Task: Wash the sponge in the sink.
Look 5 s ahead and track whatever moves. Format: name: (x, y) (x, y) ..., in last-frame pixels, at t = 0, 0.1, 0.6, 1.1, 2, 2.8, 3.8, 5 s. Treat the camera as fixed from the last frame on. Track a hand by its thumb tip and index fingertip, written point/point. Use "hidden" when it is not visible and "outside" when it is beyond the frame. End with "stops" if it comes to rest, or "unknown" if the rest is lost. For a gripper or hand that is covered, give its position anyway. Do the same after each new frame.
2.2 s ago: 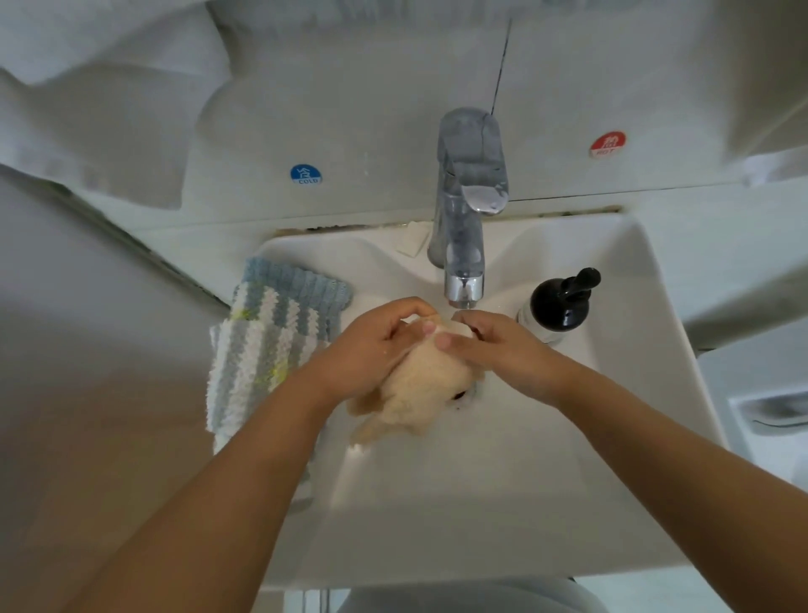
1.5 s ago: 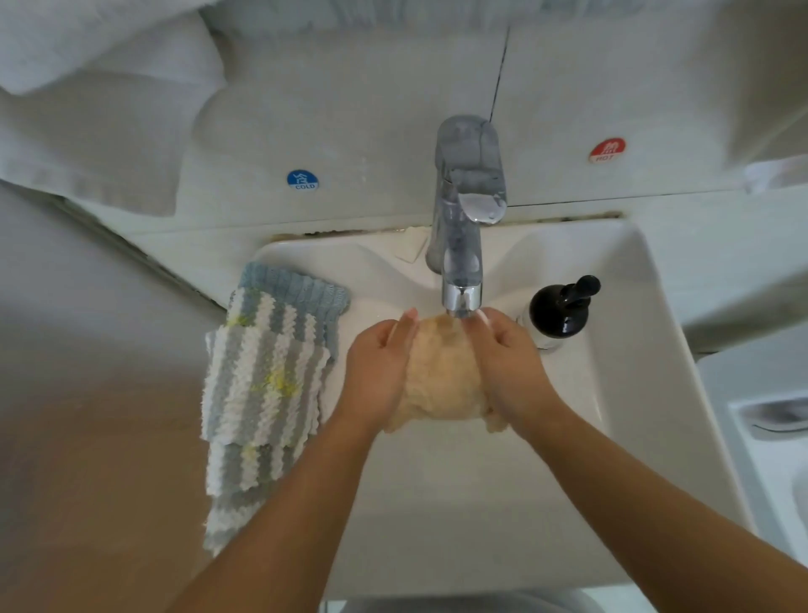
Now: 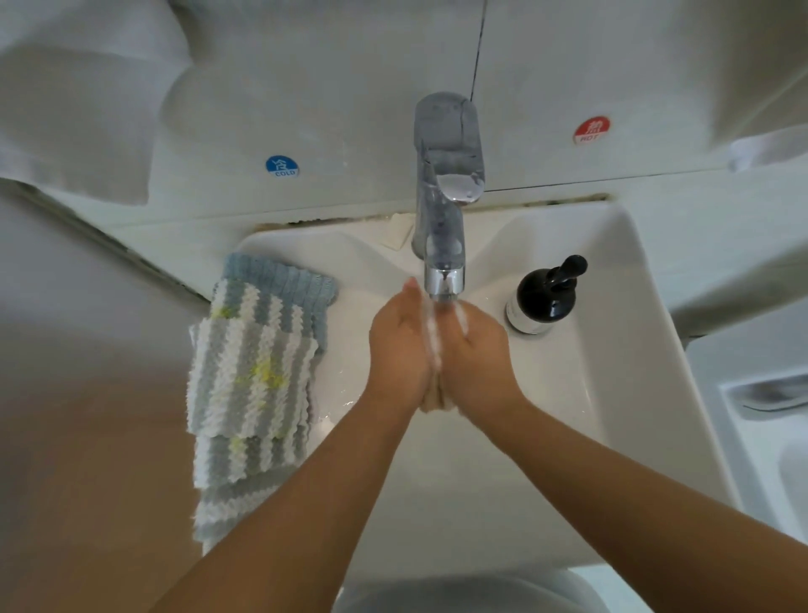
beige cloth sponge: (436, 364) (454, 368) (435, 372) (422, 371) (429, 358) (404, 371) (440, 371) (439, 384)
left hand: (417, 283)/(441, 316) (436, 302)/(460, 328) (412, 287)/(445, 325) (398, 282)/(424, 320) (388, 292)/(423, 315) (395, 401)/(408, 308) (432, 351)/(439, 300) (403, 301)/(427, 341)
right hand: (439, 295)/(436, 339) (450, 284)/(449, 322) (433, 295)/(434, 341) (421, 314)/(421, 366) (468, 290)/(475, 340) (539, 251)/(507, 270) (489, 316)/(485, 340) (442, 316)/(436, 355)

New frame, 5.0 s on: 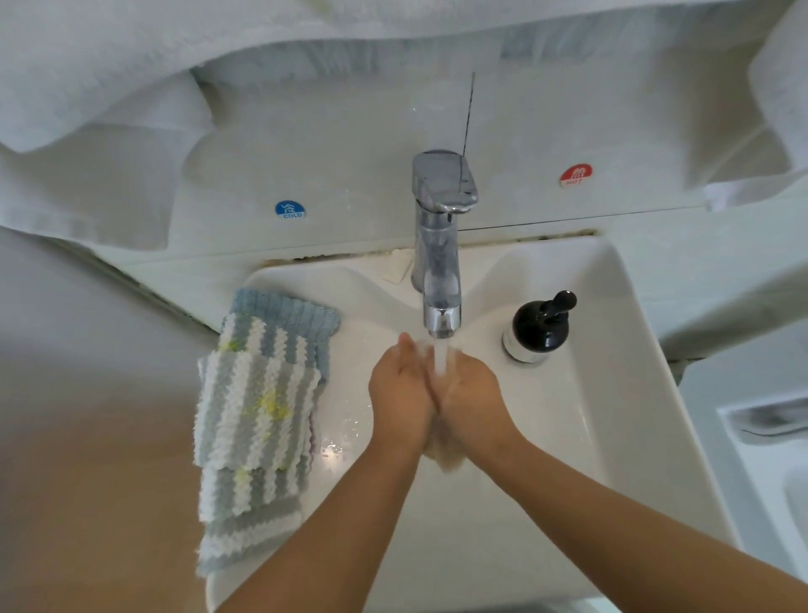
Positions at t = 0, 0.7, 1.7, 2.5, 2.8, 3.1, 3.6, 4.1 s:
beige cloth sponge: (439, 415) (440, 424) (452, 407) (443, 409) (425, 380) (406, 404) (438, 389) (444, 400)
left hand: (404, 334)/(427, 373) (414, 334)/(438, 367) (426, 333)/(449, 360) (411, 328)/(439, 363) (399, 319)/(430, 346) (422, 320)/(428, 363) (410, 382)/(425, 364) (400, 330)/(414, 373)
right hand: (441, 348)/(436, 386) (425, 340)/(427, 384) (443, 326)/(445, 360) (424, 343)/(424, 378) (466, 347)/(452, 354) (410, 344)/(422, 379) (453, 325)/(430, 344) (458, 337)/(470, 374)

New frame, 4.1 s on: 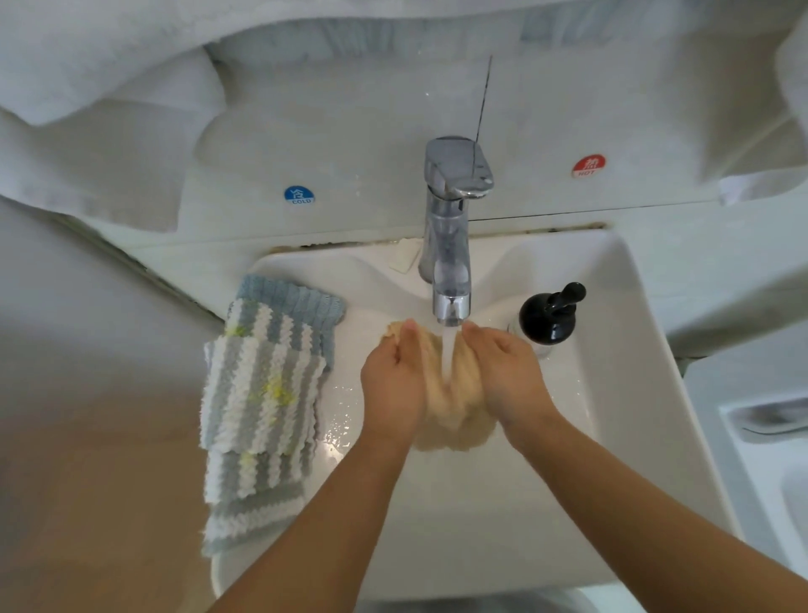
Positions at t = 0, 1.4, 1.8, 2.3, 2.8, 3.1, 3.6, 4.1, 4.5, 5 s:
beige cloth sponge: (449, 389) (460, 387) (435, 390) (461, 387) (447, 402) (441, 391) (424, 387) (442, 382) (445, 403) (446, 404)
left hand: (406, 319)/(420, 362) (438, 336)/(449, 357) (412, 313)/(435, 343) (445, 335)/(445, 353) (416, 315)/(436, 352) (430, 339)/(437, 338) (433, 340)/(439, 351) (399, 347)/(383, 383) (431, 325)/(439, 359) (430, 324)/(448, 358)
right hand: (465, 327)/(477, 364) (454, 320)/(457, 352) (430, 332)/(447, 373) (460, 326)/(468, 355) (454, 353)/(476, 390) (464, 361)/(476, 377) (448, 321)/(453, 346) (488, 329)/(502, 360) (453, 326)/(441, 362) (446, 333)/(453, 370)

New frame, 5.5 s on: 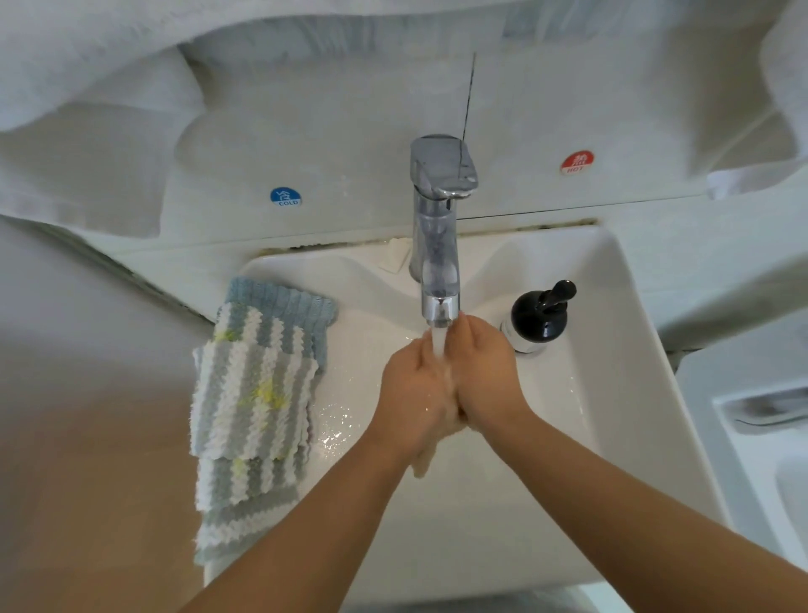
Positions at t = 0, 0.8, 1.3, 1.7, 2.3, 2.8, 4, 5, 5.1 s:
beige cloth sponge: (448, 407) (428, 391) (449, 413) (434, 362) (411, 388) (443, 368) (446, 412) (438, 401) (455, 405)
left hand: (433, 334)/(455, 358) (417, 311)/(437, 340) (438, 334)/(459, 361) (402, 301)/(415, 336) (417, 324)/(406, 363) (406, 336)/(441, 341) (415, 322)/(435, 359) (409, 317)/(434, 358) (434, 333)/(451, 365)

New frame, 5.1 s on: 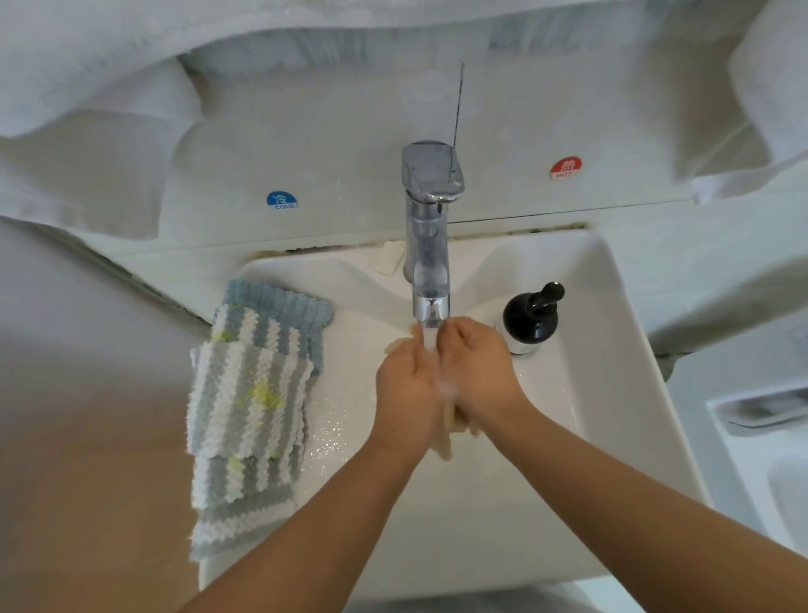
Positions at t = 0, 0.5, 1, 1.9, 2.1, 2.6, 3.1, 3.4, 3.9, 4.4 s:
beige cloth sponge: (447, 404) (428, 397) (442, 367) (417, 380) (415, 376) (424, 381) (415, 369) (418, 372) (416, 365) (423, 376)
chrome faucet lever: (433, 172) (433, 172) (433, 172) (433, 181) (435, 195) stops
left hand: (427, 334)/(443, 365) (394, 325)/(417, 362) (422, 373)/(414, 345) (417, 422)/(408, 324) (417, 418)/(409, 322) (425, 417)/(423, 326) (390, 391)/(391, 341) (387, 373)/(396, 342) (381, 327)/(382, 343) (402, 379)/(380, 323)
right hand: (434, 318)/(444, 354) (433, 351)/(444, 397) (487, 327)/(463, 332) (438, 192)/(439, 248) (448, 211)/(452, 271) (454, 337)/(441, 330) (441, 381)/(431, 342) (452, 360)/(437, 338) (444, 316)/(447, 342) (441, 359)/(433, 336)

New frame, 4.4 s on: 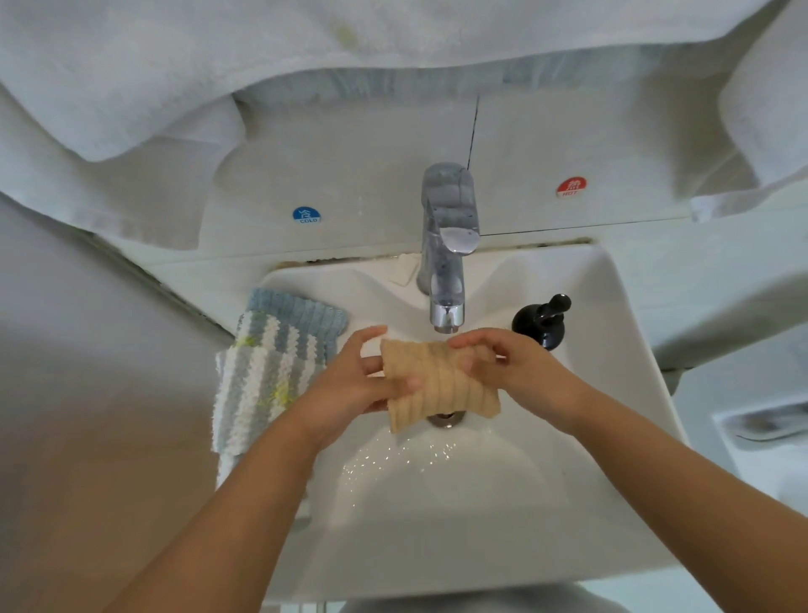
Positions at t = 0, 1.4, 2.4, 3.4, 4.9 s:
beige cloth sponge: (437, 380) (447, 381) (446, 396) (439, 409) (432, 395)
left hand: (417, 383)/(396, 330) (485, 381)/(471, 388) (411, 423)/(418, 391) (445, 446)/(427, 430) (426, 396)/(414, 380)
right hand: (454, 365)/(446, 343) (453, 360)/(451, 346) (441, 426)/(467, 413) (440, 398)/(451, 389) (428, 385)/(444, 419)

